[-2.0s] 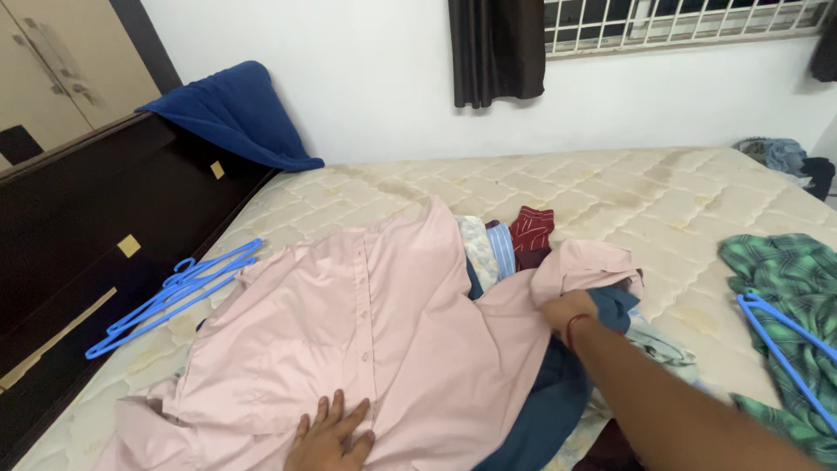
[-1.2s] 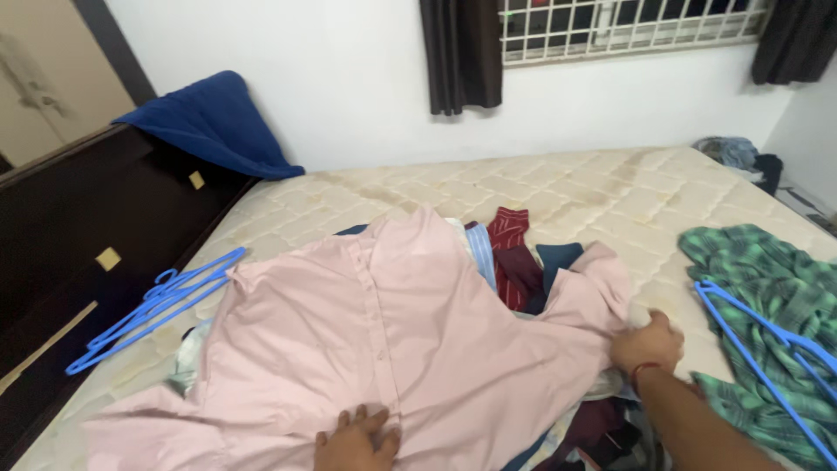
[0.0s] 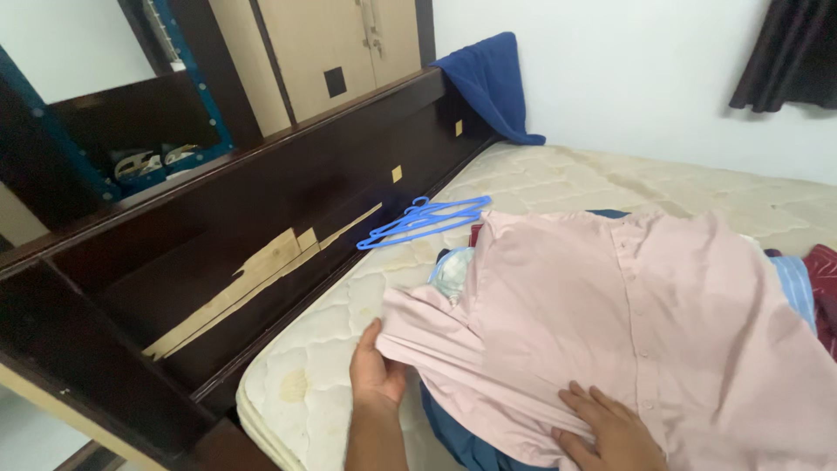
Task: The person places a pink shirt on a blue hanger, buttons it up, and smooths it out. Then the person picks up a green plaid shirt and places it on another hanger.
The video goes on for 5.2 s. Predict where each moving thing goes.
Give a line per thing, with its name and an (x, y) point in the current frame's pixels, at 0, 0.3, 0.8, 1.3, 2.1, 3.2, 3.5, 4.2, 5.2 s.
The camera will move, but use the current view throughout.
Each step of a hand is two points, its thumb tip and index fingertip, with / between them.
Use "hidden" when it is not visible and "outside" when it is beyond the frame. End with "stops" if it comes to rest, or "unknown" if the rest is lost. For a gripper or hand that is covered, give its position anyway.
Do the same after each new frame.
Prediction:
pink button-up shirt: (628, 340) (622, 334) (628, 338) (633, 353) (607, 360) (614, 310) stops
left hand: (379, 326)/(394, 318) (355, 287)/(372, 268) (346, 239)/(308, 208) (502, 379)/(502, 358) outside/(594, 464) outside outside outside outside
right hand: (560, 437)/(564, 393) (555, 435)/(560, 393) (556, 437)/(566, 402) (561, 448)/(564, 395) outside outside outside outside outside

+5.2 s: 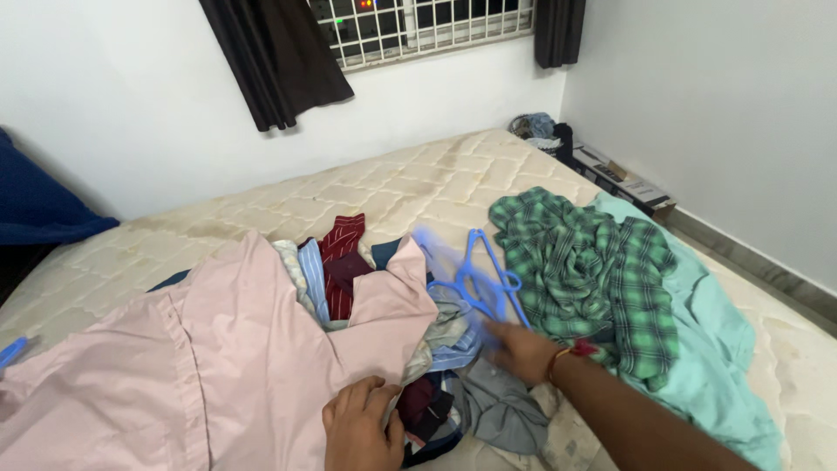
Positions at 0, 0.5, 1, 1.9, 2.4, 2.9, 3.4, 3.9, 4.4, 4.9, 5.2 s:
tangled pair of blue plastic hangers: (475, 285) (479, 304) stops
green plaid shirt: (582, 272) (574, 272) (587, 278) (499, 322) (470, 339) (424, 352) (350, 386) (352, 355) (212, 254) (246, 386) (254, 389)
left hand: (395, 418)/(396, 388) (402, 417)/(403, 385) (418, 375)/(424, 366) (308, 377)/(302, 372) (422, 395)/(458, 378) (195, 390)/(194, 374) outside (19, 364)/(74, 341) outside outside outside
right hand: (498, 346)/(491, 313) (620, 336)/(644, 331) (530, 310)/(528, 276) (571, 354)/(571, 359) (545, 368)/(523, 368) (514, 398)/(516, 404) (558, 345)/(541, 334) (519, 207)/(497, 210) (420, 257)/(413, 263) (342, 401)/(367, 335) (336, 436)/(325, 421)

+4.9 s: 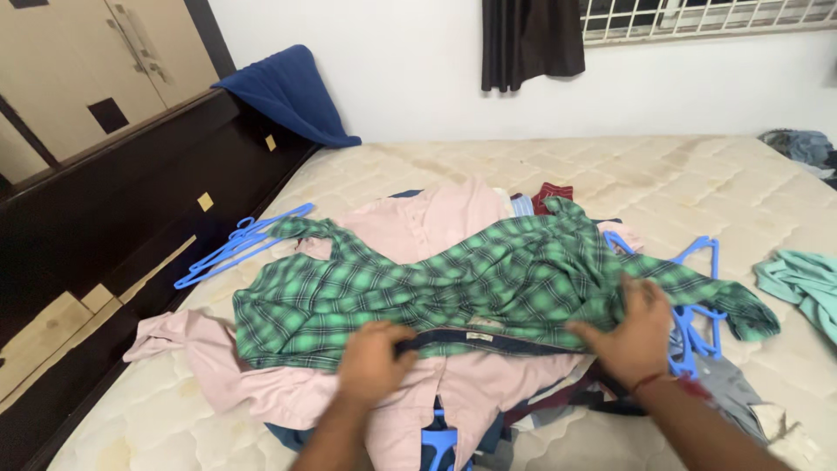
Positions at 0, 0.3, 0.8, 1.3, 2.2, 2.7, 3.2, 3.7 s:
green plaid shirt: (477, 288) (478, 294) (450, 278) (464, 310) (477, 224) (456, 105) (439, 251) (438, 285)
left hand: (403, 350)/(401, 332) (402, 347)/(408, 341) (432, 324)/(436, 289) (359, 349)/(366, 325) (254, 150)/(271, 154) (186, 190)/(192, 173) (201, 328)/(212, 319) (297, 366)/(301, 341)
right hand: (571, 327)/(612, 281) (553, 354)/(543, 339) (532, 311)/(513, 276) (590, 343)/(592, 335) (679, 139)/(671, 127) (619, 141)/(614, 134) (647, 216)/(655, 187) (534, 344)/(533, 333)

